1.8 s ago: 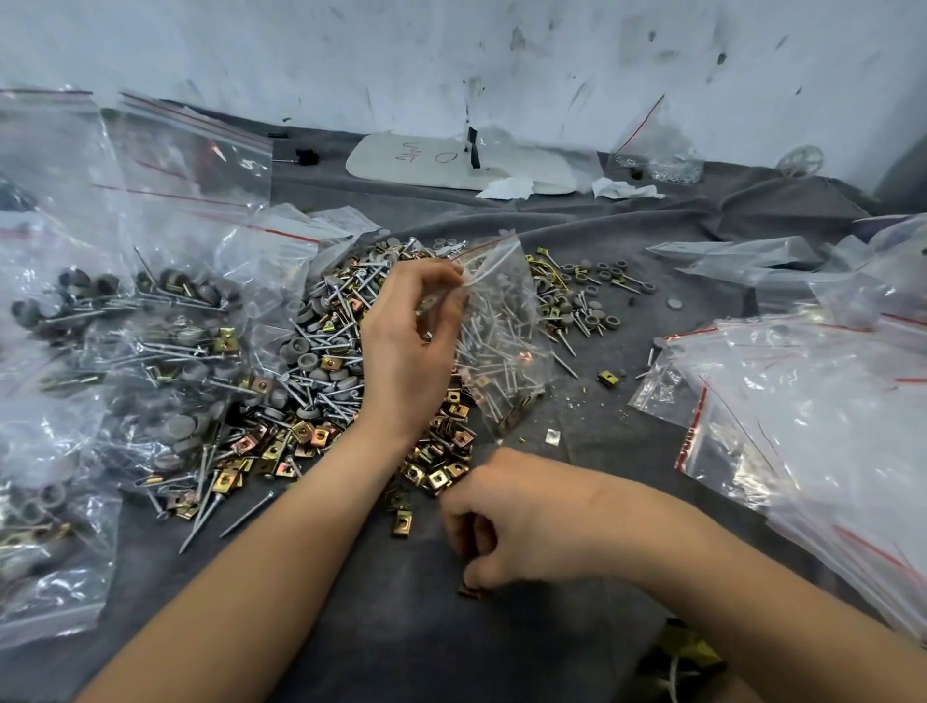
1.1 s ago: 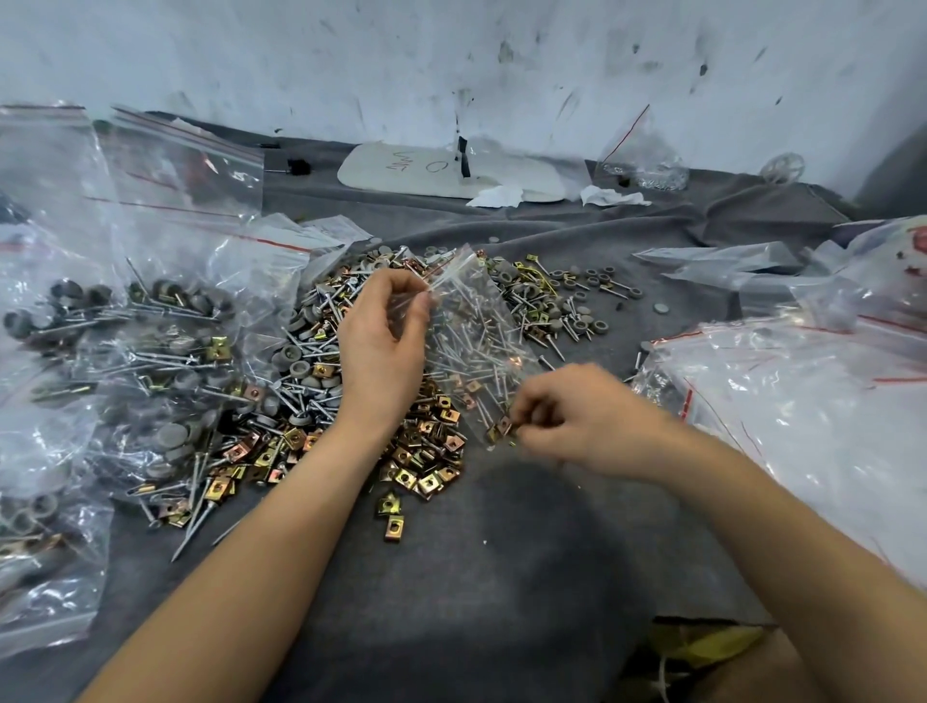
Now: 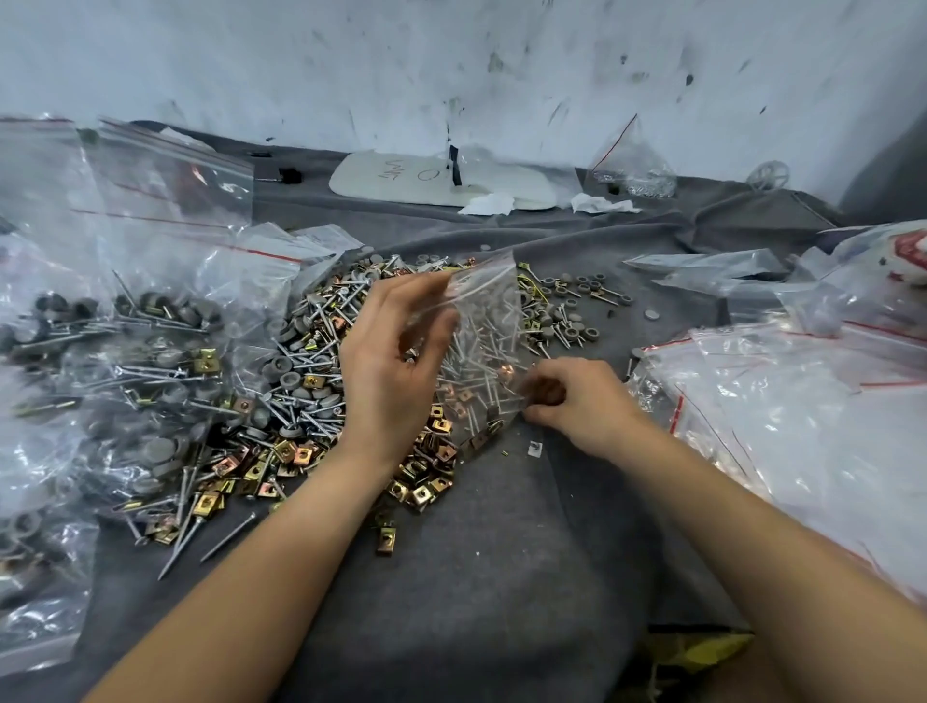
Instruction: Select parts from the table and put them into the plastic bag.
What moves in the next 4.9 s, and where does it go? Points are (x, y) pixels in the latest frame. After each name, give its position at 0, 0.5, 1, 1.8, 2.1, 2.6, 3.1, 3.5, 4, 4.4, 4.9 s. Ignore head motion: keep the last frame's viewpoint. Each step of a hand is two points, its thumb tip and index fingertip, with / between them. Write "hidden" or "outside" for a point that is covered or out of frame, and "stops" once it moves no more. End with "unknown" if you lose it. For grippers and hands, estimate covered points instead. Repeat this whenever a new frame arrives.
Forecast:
clear zip bag with parts: (475, 345) (477, 348) (514, 360) (523, 365) (498, 349) (510, 360) (502, 369) (498, 363) (514, 385) (517, 385) (519, 377)
silver screw: hidden (536, 399) (589, 279) hidden hidden hidden hidden hidden hidden hidden hidden
silver screw: hidden hidden hidden hidden (545, 380) (557, 266) hidden hidden hidden hidden hidden
left hand: (450, 309)/(443, 270) (439, 305)/(434, 290) (492, 329)/(493, 314) (492, 328)/(497, 318) (451, 304)/(452, 291) (486, 317)/(490, 306) (470, 317)/(471, 307) (460, 313)/(462, 301) (492, 330)/(499, 318) (489, 331)/(493, 320) (485, 327)/(489, 319)
right hand: (524, 412)/(514, 392) (551, 396)/(539, 390) (607, 288)/(610, 279) (562, 273)/(559, 266) (551, 387)/(556, 375) (576, 263)/(583, 255) (564, 311)/(556, 300) (509, 406)/(528, 415) (553, 297)/(555, 290) (552, 306)/(542, 299) (575, 265)/(565, 248)

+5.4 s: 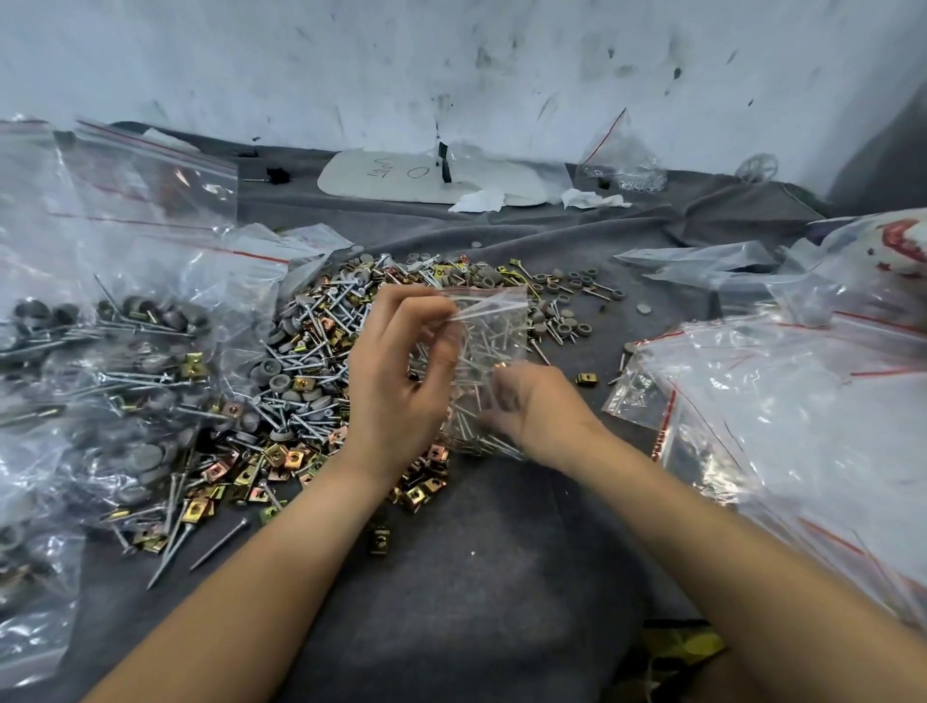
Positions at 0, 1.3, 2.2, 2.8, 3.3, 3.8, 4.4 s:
clear zip bag with parts: (482, 365) (475, 354) (476, 358) (475, 356) (503, 385) (498, 368) (507, 385)
left hand: (452, 317)/(452, 310) (436, 306)/(436, 292) (440, 308)/(440, 303) (436, 308)/(438, 303) (489, 337)/(495, 331) (461, 325)/(464, 315) (478, 330)/(484, 319)
right hand: (481, 412)/(491, 416) (506, 443)/(503, 434) (515, 395)/(477, 393) (531, 383)/(513, 372) (510, 289)/(512, 261) (485, 392)/(493, 395) (568, 282)/(570, 275)

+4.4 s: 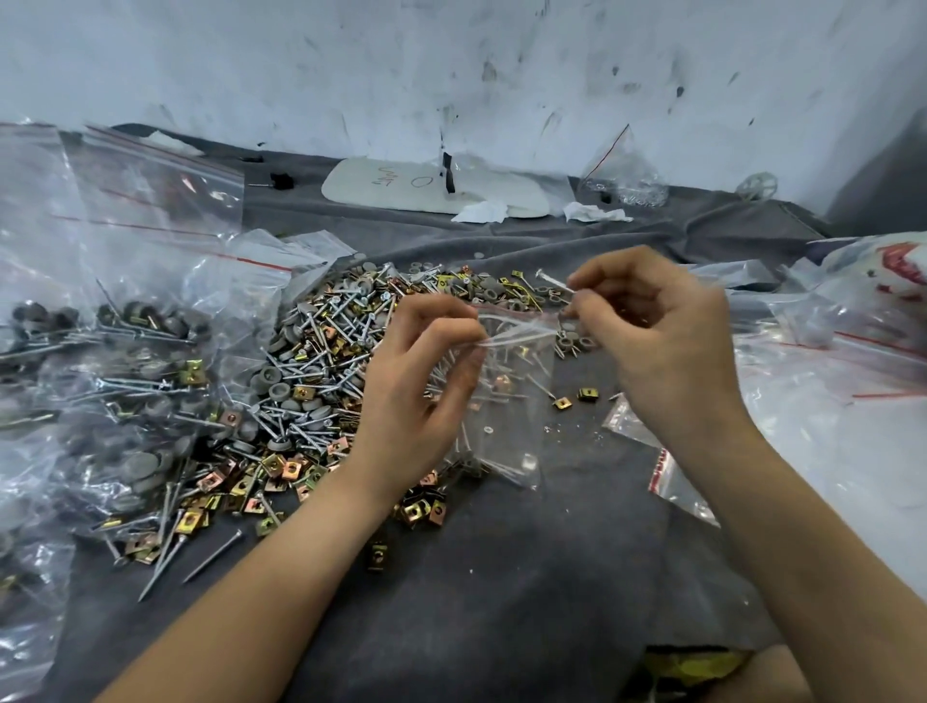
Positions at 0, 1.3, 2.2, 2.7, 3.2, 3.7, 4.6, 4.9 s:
clear zip bag with parts: (507, 399) (505, 395) (497, 391) (525, 367) (538, 371) (541, 374) (560, 372) (539, 387)
left hand: (478, 343)/(484, 332) (475, 339)/(481, 331) (469, 331)/(465, 307) (386, 345)/(362, 297) (401, 330)/(393, 321) (409, 273)/(386, 259) (431, 337)/(433, 296) (405, 313)/(419, 300)
right hand: (568, 297)/(571, 289) (551, 285)/(560, 285) (518, 347)/(518, 347) (573, 321)/(570, 329) (580, 321)/(579, 333) (582, 323)/(580, 337) (607, 322)/(619, 336) (583, 343)/(594, 348)

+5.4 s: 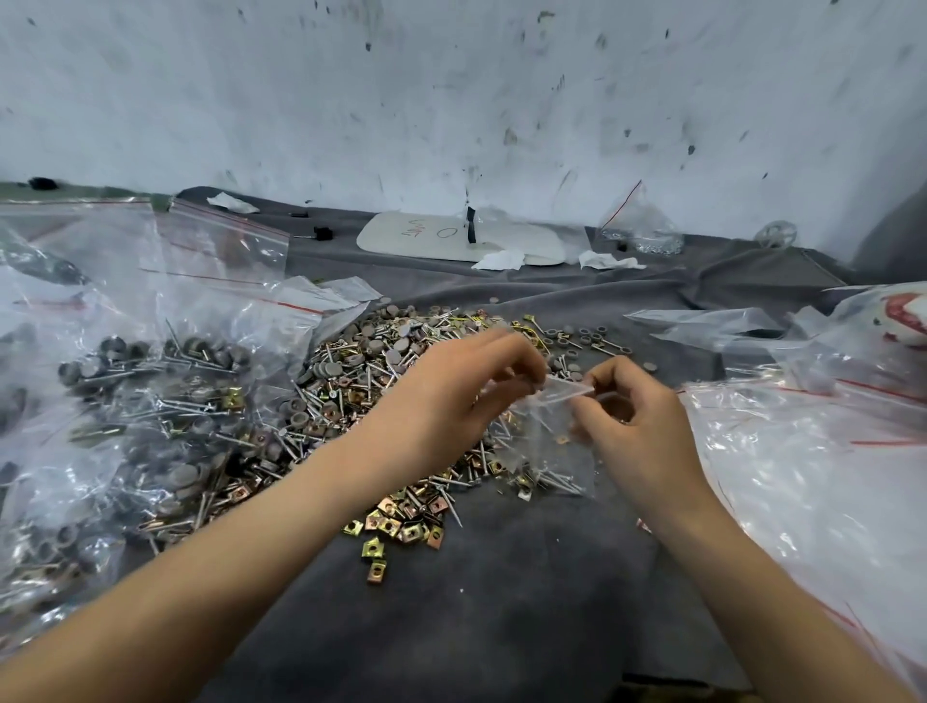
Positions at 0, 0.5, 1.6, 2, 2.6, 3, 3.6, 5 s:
clear zip bag with parts: (550, 439) (536, 438) (442, 447) (468, 435) (431, 401) (430, 400) (435, 404) (443, 404)
left hand: (524, 388)/(538, 380) (540, 392)/(560, 378) (449, 397)/(439, 397) (487, 383)/(496, 390) (460, 339)/(465, 352) (451, 337)/(459, 347) (458, 346)/(463, 357) (468, 348)/(473, 360)
right hand: (568, 397)/(577, 401) (565, 403)/(577, 406) (465, 433)/(467, 425) (522, 291)/(535, 280) (508, 359)/(499, 353) (459, 412)/(463, 412) (501, 290)/(502, 283) (487, 297)/(489, 300)

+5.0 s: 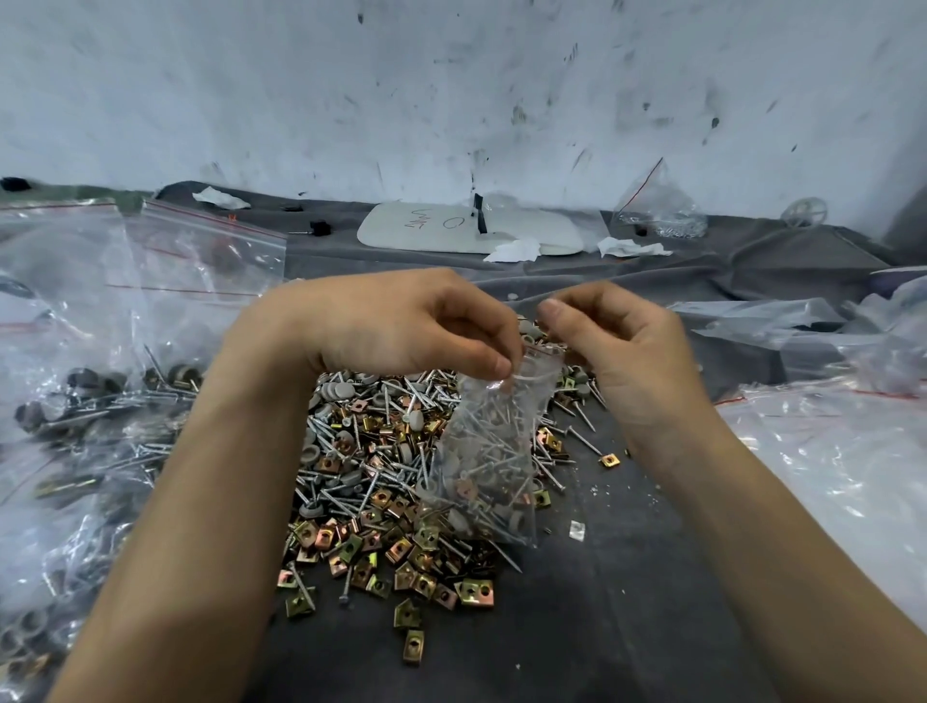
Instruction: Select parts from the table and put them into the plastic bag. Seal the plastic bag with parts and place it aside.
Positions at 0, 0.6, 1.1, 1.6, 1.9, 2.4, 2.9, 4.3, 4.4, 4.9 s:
clear zip bag with parts: (492, 446) (486, 448) (490, 458) (495, 456) (490, 461) (511, 442) (522, 440) (587, 453) (587, 453) (584, 461)
left hand: (521, 375)/(527, 388) (512, 375)/(517, 384) (526, 378)/(528, 395) (528, 372)/(537, 385) (525, 373)/(530, 390) (534, 368)/(544, 379) (552, 367)/(561, 377) (585, 374)/(573, 376) (593, 380)/(582, 379) (597, 385)/(590, 388)
right hand: (535, 306)/(539, 309) (520, 459)/(522, 462) (517, 336)/(527, 326) (480, 426)/(484, 430) (453, 441)/(465, 439) (597, 292)/(610, 280) (606, 396)/(588, 377) (632, 394)/(646, 395) (625, 393)/(638, 394) (601, 393)/(603, 385)

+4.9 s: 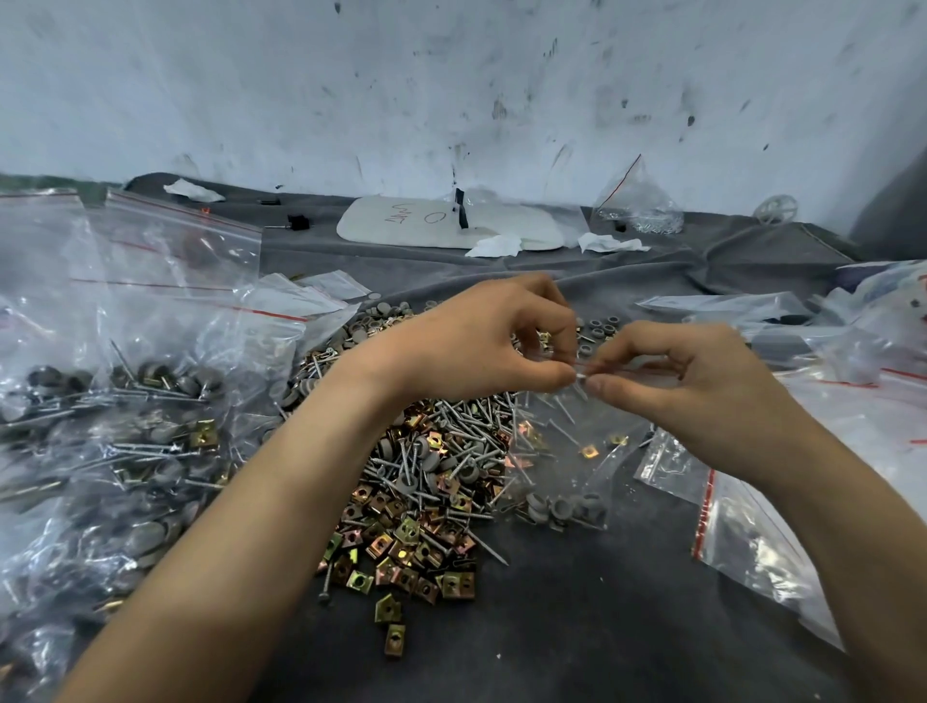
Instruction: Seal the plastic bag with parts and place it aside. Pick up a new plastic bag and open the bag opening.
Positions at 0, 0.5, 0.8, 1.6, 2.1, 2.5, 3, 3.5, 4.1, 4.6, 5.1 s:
clear zip bag with parts: (562, 452) (561, 453) (562, 452) (575, 451) (364, 260) hidden hidden hidden hidden hidden hidden
small empty zip bag: (671, 464) (671, 464) (671, 464) (671, 464) (671, 464) (671, 464) (674, 456) (687, 453) (687, 445) (690, 421) (617, 351)
left hand: (574, 377)/(568, 380) (571, 379)/(572, 383) (574, 376)/(567, 382) (581, 375)/(519, 381) (293, 144)/(311, 172) (268, 134)/(259, 95) (404, 208)/(415, 185) (429, 213)/(447, 197) (430, 211)/(450, 199) (435, 213)/(455, 202) (602, 321)/(591, 338)
right hand: (578, 385)/(580, 377) (569, 384)/(569, 376) (588, 387)/(593, 386) (637, 385)/(671, 406) (647, 404)/(634, 395) (599, 390)/(610, 387) (676, 466)/(674, 443) (676, 455)/(675, 446) (613, 460)/(650, 429) (667, 412)/(672, 419) (579, 360)/(583, 360)

